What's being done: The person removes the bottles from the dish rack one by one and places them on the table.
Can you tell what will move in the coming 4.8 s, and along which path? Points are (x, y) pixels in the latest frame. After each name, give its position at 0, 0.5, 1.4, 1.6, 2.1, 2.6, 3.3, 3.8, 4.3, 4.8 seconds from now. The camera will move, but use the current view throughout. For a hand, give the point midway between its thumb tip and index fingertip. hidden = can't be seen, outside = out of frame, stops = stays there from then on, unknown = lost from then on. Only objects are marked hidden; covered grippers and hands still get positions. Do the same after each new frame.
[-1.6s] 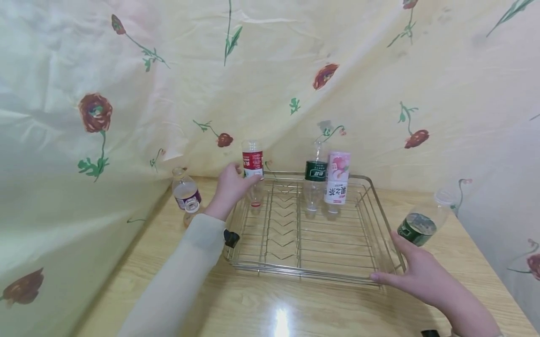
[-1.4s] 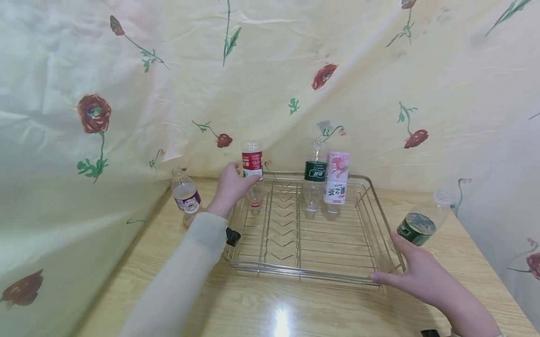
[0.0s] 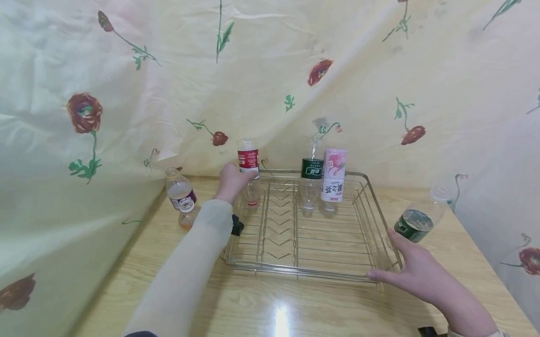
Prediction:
clear water bottle with red and white label: (250, 171) (249, 171) (249, 170) (250, 170) (251, 170) (251, 169) (257, 166) (263, 166) (269, 177) (276, 191)
left hand: (257, 171) (258, 172) (264, 171) (263, 173) (264, 174) (263, 172) (268, 171) (273, 173) (276, 184) (282, 197)

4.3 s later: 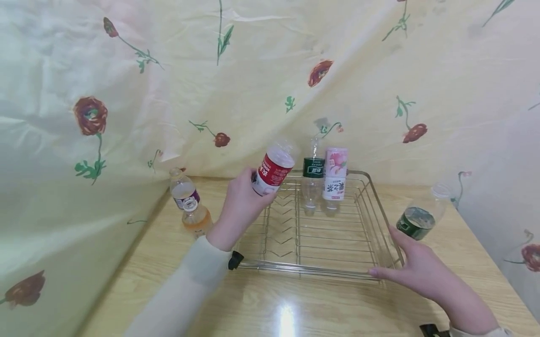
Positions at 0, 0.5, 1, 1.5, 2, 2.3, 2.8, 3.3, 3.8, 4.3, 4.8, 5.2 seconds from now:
clear water bottle with red and white label: (271, 176) (278, 190) (281, 199) (286, 207) (290, 211) (292, 215) (297, 218) (304, 225) (311, 233) (317, 239) (325, 244) (331, 247)
left hand: (277, 183) (284, 195) (284, 204) (287, 210) (292, 214) (294, 217) (298, 218) (305, 225) (312, 230) (318, 232) (323, 235) (327, 236)
right hand: (391, 248) (390, 247) (390, 247) (391, 246) (385, 240) (379, 235) (368, 234) (356, 235) (341, 237) (337, 245) (338, 248) (341, 249)

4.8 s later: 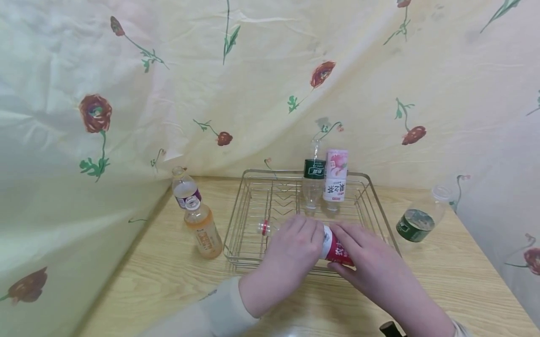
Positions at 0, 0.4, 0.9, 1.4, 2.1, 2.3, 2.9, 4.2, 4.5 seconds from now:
clear water bottle with red and white label: (326, 243) (332, 247) (335, 241) (340, 240) (354, 235) (363, 235) (371, 234) (417, 233) (428, 234)
left hand: (324, 235) (328, 236) (331, 235) (313, 229) (284, 228) (275, 230) (259, 233) (249, 235) (249, 236)
right hand: (339, 248) (342, 249) (355, 250) (359, 249) (375, 243) (381, 244) (389, 244) (427, 245) (436, 248)

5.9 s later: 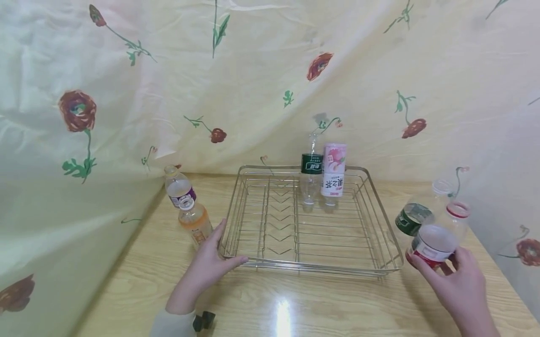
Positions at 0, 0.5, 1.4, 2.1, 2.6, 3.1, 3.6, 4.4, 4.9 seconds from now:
clear water bottle with red and white label: (435, 242) (426, 244) (430, 247) (411, 247) stops
right hand: (429, 251) (422, 252) (441, 251) (459, 245) (468, 239) (477, 233) (478, 224) (466, 214) (448, 210)

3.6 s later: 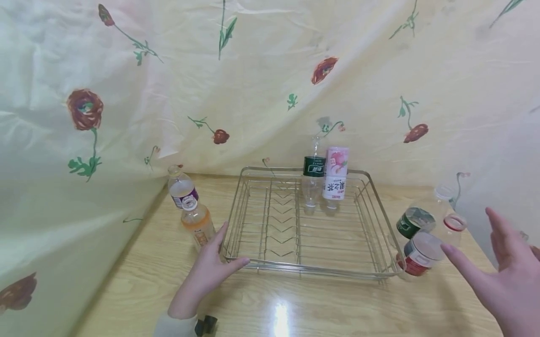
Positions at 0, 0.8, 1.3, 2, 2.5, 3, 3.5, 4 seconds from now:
right hand: (479, 229) (468, 218) (450, 214) (409, 202) (389, 192) (374, 183) (365, 174) (359, 168)

